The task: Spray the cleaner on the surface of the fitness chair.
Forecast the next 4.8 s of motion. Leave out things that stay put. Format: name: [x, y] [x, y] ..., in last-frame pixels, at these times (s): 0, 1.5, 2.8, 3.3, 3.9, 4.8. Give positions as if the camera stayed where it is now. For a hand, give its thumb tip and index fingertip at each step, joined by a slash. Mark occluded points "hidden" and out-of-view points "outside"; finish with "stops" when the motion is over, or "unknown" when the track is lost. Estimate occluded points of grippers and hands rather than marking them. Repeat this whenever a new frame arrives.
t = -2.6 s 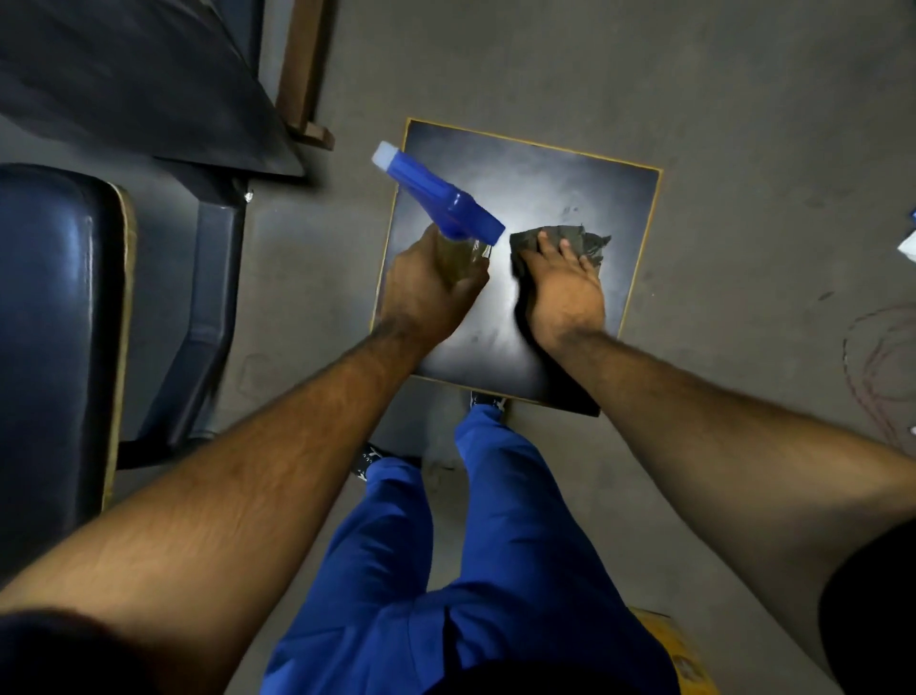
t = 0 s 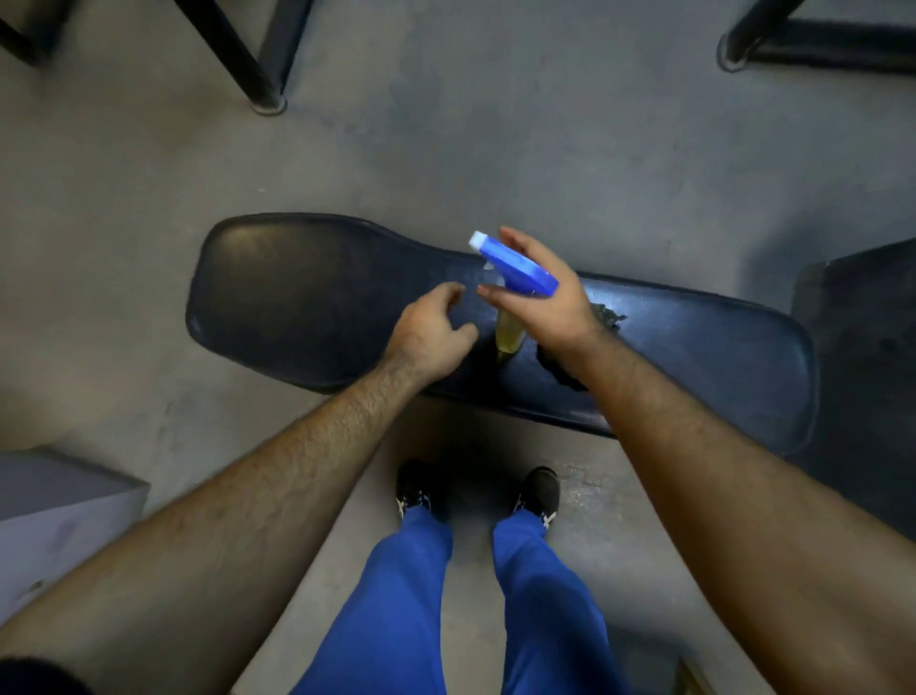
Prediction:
spray bottle of yellow cleaner with blue nozzle: [512, 308] [266, 301] [415, 352] [489, 396] [471, 462] [328, 410]
left hand: [471, 327]/[461, 291] [253, 288]/[234, 271] [395, 316]/[373, 286] [437, 332]/[420, 300] [364, 342]/[346, 320] [258, 324]/[243, 303]
right hand: [478, 297]/[502, 241] [209, 255]/[226, 256] [384, 273]/[397, 286] [468, 300]/[485, 316] [432, 377]/[447, 391] [291, 345]/[307, 355]

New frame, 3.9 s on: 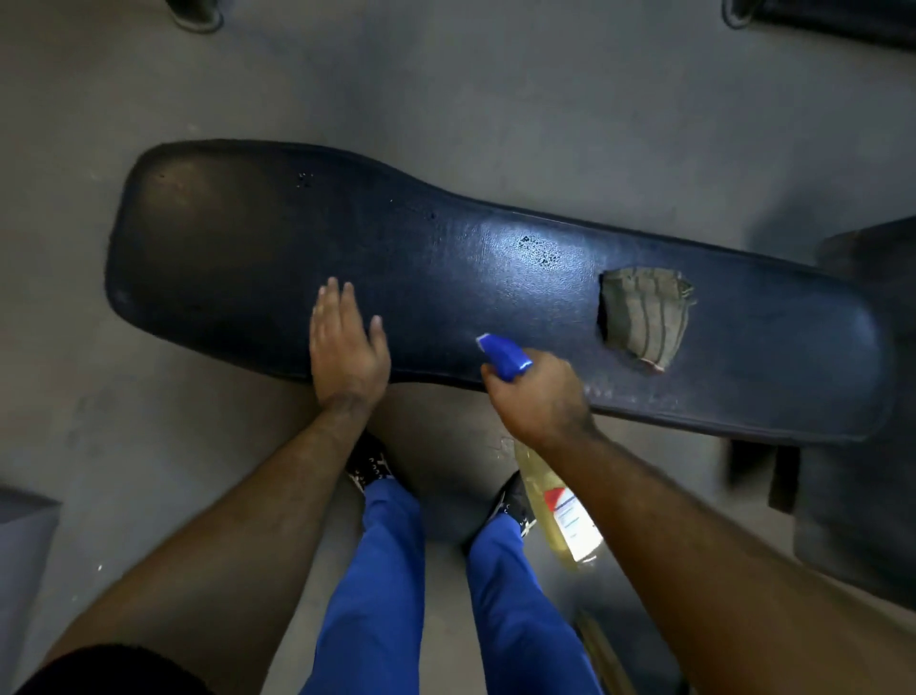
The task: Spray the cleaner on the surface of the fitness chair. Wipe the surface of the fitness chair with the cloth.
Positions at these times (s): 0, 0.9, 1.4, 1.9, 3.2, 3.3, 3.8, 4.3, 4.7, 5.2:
spray bottle of yellow cleaner with blue nozzle: [548, 476] [403, 419] [344, 341] [286, 331] [682, 287] [725, 274] [773, 298] [779, 306] stops
folded gray-green cloth: [646, 315] [646, 315] [646, 315] [646, 315] [646, 315] [646, 315] [646, 315] [646, 315] [642, 300] [613, 260]
left hand: [377, 318]/[349, 288] [221, 293]/[196, 263] [148, 267]/[116, 247] [142, 285]/[107, 260] [724, 362]/[716, 311] [793, 349]/[769, 297] [864, 352]/[823, 284] [785, 367]/[743, 316] [633, 316]/[622, 292] [576, 302]/[565, 259]
right hand: [486, 365]/[503, 381] [280, 322]/[304, 336] [177, 245]/[207, 252] [98, 246]/[123, 251] [746, 241]/[758, 202] [796, 226]/[809, 202] [867, 281]/[870, 265] [809, 346]/[855, 320] [670, 331]/[679, 303] [602, 268]/[616, 233]

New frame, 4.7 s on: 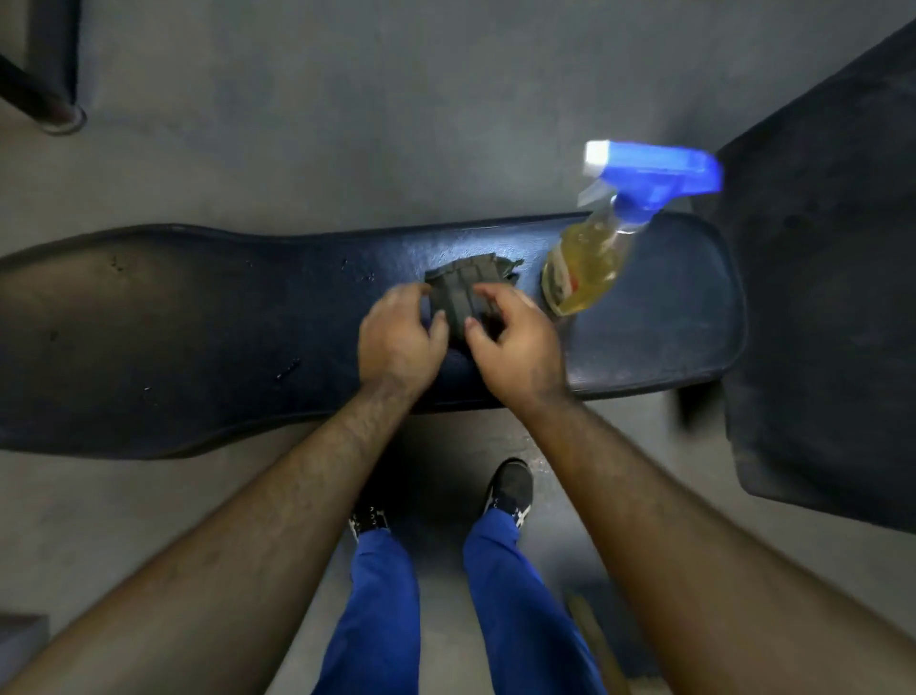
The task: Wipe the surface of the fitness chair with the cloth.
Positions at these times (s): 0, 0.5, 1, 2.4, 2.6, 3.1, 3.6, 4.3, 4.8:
folded gray-green cloth: [467, 291] [451, 254] [391, 264] [365, 324] [331, 345] [319, 291] [213, 283] [257, 287] [183, 384]
left hand: [439, 314]/[428, 292] [403, 310]/[384, 271] [296, 322]/[289, 289] [252, 337]/[255, 308] [188, 348]/[167, 313] [136, 341]/[117, 305] [133, 342]/[120, 306] [113, 344]/[115, 308] [28, 366]/[26, 332]
right hand: [468, 321]/[475, 290] [421, 270]/[432, 231] [355, 293]/[351, 258] [331, 369]/[329, 326] [265, 387]/[283, 339] [254, 321]/[270, 281] [157, 325]/[162, 287] [200, 324]/[206, 282] [105, 432]/[122, 383]

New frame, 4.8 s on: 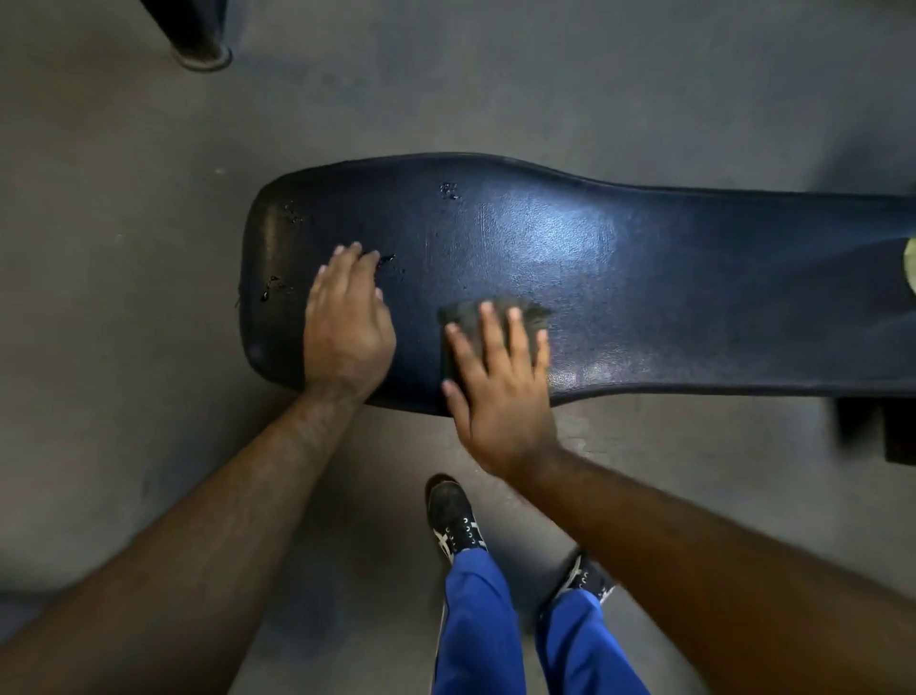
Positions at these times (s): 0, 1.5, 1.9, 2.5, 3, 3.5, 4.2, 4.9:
folded gray-green cloth: [492, 337] [424, 177] [397, 277] [358, 294] [350, 183] [274, 190] [269, 249] [302, 338]
left hand: [373, 292]/[367, 253] [336, 283]/[312, 250] [324, 282]/[313, 247] [283, 309]/[264, 271] [288, 310]/[263, 276] [286, 307]/[264, 276] [202, 365]/[191, 333] [238, 361]/[231, 337]
right hand: [449, 379]/[460, 326] [387, 219]/[388, 182] [381, 336]/[362, 289] [335, 339]/[331, 287] [319, 218]/[316, 180] [284, 227]/[259, 206] [256, 309]/[247, 282] [315, 403]/[281, 366]

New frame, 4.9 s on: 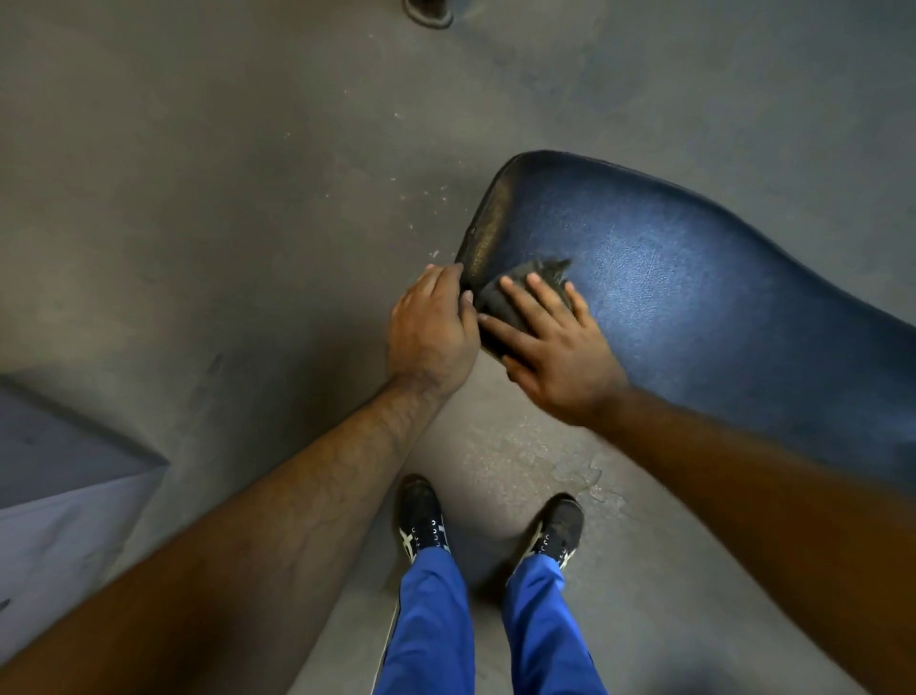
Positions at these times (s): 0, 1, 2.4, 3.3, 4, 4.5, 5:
folded gray-green cloth: [521, 298] [658, 180] [663, 234] [623, 231] [551, 195] [530, 274] [585, 295]
left hand: [465, 294]/[458, 271] [556, 272]/[545, 226] [570, 270]/[564, 227] [660, 264]/[640, 224] [570, 219]/[565, 178] [556, 306]/[550, 264] [601, 326]/[599, 285]
right hand: [505, 361]/[486, 315] [618, 197]/[625, 162] [635, 263]/[631, 223] [680, 279]/[686, 245] [623, 249]/[634, 213] [632, 290]/[639, 257] [668, 333]/[686, 309]

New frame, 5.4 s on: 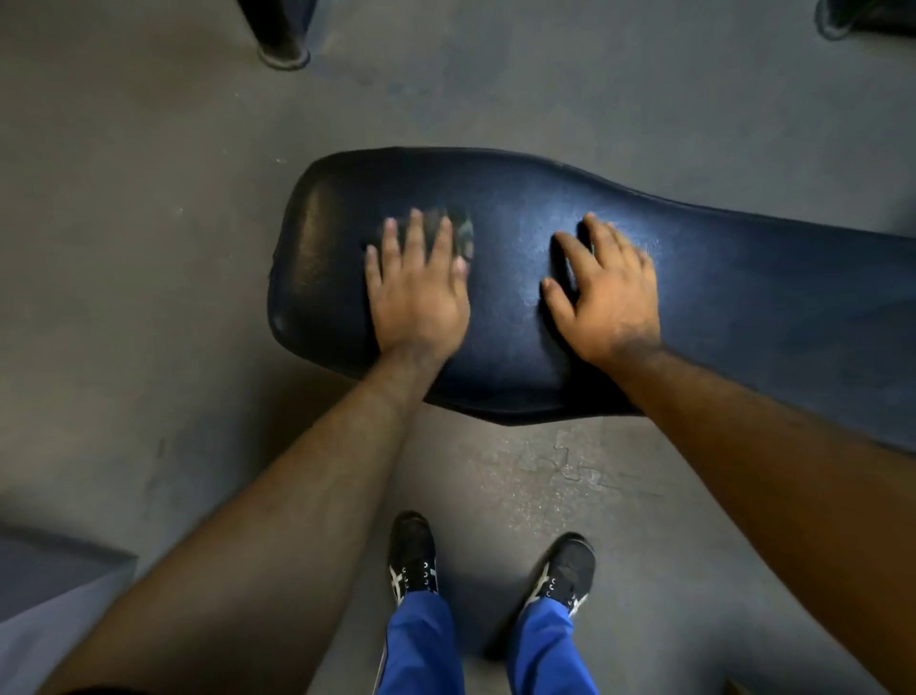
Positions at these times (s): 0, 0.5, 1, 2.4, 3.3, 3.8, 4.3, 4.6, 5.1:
folded gray-green cloth: [425, 242] [513, 230] [545, 182] [598, 342] [672, 225] [727, 259] [720, 328] [781, 372] [792, 269]
left hand: [459, 266]/[442, 228] [535, 265]/[533, 224] [573, 204]/[559, 171] [638, 384]/[625, 339] [700, 256]/[690, 216] [763, 286]/[741, 241] [743, 357]/[725, 310] [804, 410]/[792, 362] [827, 306]/[796, 262]
right hand: [553, 277]/[562, 237] [571, 270]/[588, 228] [603, 269]/[608, 227] [701, 330]/[705, 304] [739, 297]/[737, 262] [808, 333]/[801, 290] [822, 361]/[827, 319] [878, 372]/[854, 328] [882, 346]/[896, 305]

